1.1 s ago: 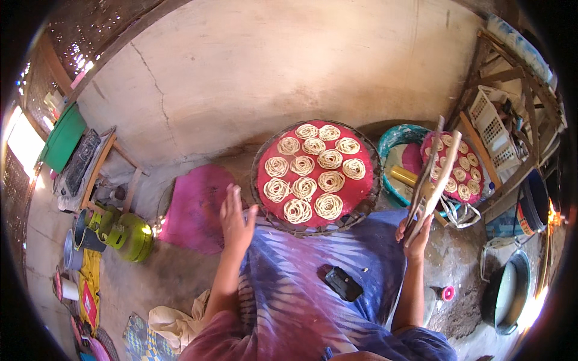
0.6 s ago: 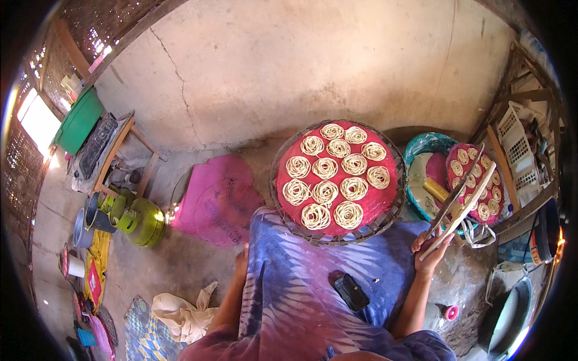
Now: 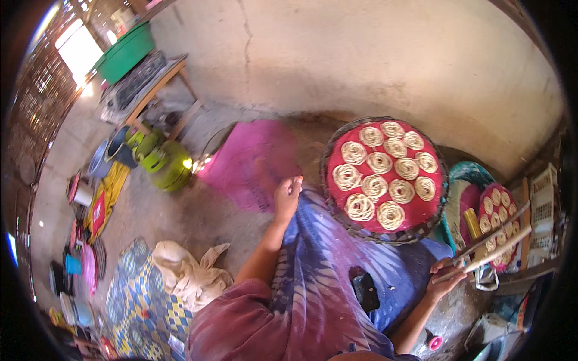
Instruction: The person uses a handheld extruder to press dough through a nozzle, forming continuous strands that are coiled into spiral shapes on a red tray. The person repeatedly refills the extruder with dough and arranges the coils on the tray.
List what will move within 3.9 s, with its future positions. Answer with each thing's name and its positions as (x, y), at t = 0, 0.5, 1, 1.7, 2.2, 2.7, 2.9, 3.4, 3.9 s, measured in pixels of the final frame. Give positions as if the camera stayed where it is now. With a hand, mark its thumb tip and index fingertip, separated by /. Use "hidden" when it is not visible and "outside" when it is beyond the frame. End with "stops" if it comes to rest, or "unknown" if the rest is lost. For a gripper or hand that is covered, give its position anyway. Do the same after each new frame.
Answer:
wooden-handled brass dough extruder: (483, 246) (489, 249) (488, 249) (485, 244) (483, 248) (425, 302) (393, 296) (412, 279) (411, 276)
crumpled cream cloth: (190, 273) (183, 272) (177, 269) stops
pink fabric mat: (250, 164) (250, 164) (250, 164) (261, 161) (258, 154) stops
left hand: (296, 181)/(298, 184) (214, 257)/(203, 251) (233, 200)/(223, 201) (264, 201)/(263, 196) (302, 160)/(302, 153) (324, 160)/(320, 159) (320, 158)/(317, 156) (321, 154)/(319, 154) (327, 152)/(326, 153)
right hand: (467, 276)/(459, 249) (466, 269)/(459, 254) (470, 268)/(466, 251) (467, 266)/(466, 249) (465, 267)/(455, 253) (415, 307)/(440, 301) (397, 322)/(417, 306) (420, 304)/(437, 285) (448, 200)/(447, 199)

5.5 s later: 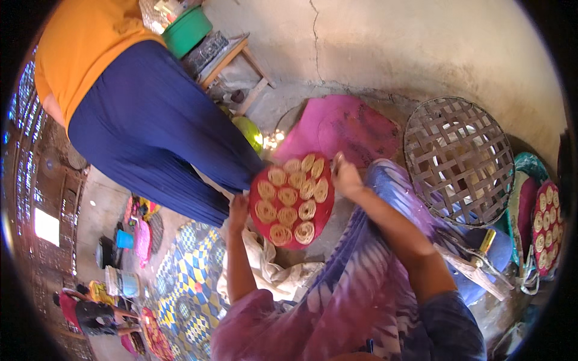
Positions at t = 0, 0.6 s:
round red mat with dough coils: (292, 200) (305, 219)
left hand: (249, 192)/(250, 196) (299, 190)/(293, 183)
right hand: (338, 162)/(342, 155) (368, 237)/(372, 223)

